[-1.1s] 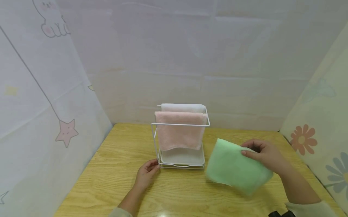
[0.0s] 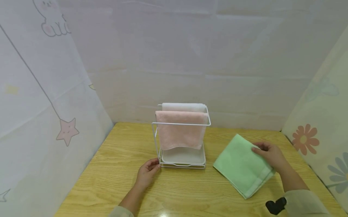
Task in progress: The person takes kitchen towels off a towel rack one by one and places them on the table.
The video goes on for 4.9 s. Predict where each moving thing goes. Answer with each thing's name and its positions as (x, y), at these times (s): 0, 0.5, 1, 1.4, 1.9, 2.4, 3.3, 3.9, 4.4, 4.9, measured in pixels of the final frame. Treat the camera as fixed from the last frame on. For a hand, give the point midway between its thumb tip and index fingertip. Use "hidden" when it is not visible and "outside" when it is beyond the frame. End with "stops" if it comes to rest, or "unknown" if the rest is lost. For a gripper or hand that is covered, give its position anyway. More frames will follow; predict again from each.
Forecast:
green towel: (243, 166) (243, 169) (243, 170) (243, 171) (244, 171) (244, 171) (246, 167) (253, 161) stops
right hand: (247, 147) (250, 152) (251, 155) (251, 155) (248, 157) (235, 162) (233, 162) (242, 160) (232, 161) (224, 163)

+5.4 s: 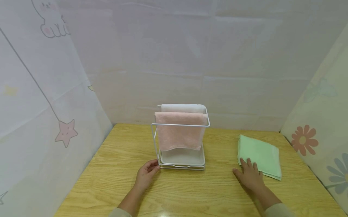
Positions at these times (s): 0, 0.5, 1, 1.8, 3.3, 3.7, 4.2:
green towel: (259, 156) (263, 152) (269, 148) (270, 148) stops
right hand: (232, 164) (241, 163) (251, 160) (254, 154) (223, 115) (211, 110) (199, 107)

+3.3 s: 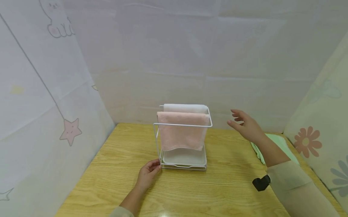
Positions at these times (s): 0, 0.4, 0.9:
right hand: (225, 115) (213, 110) (201, 107)

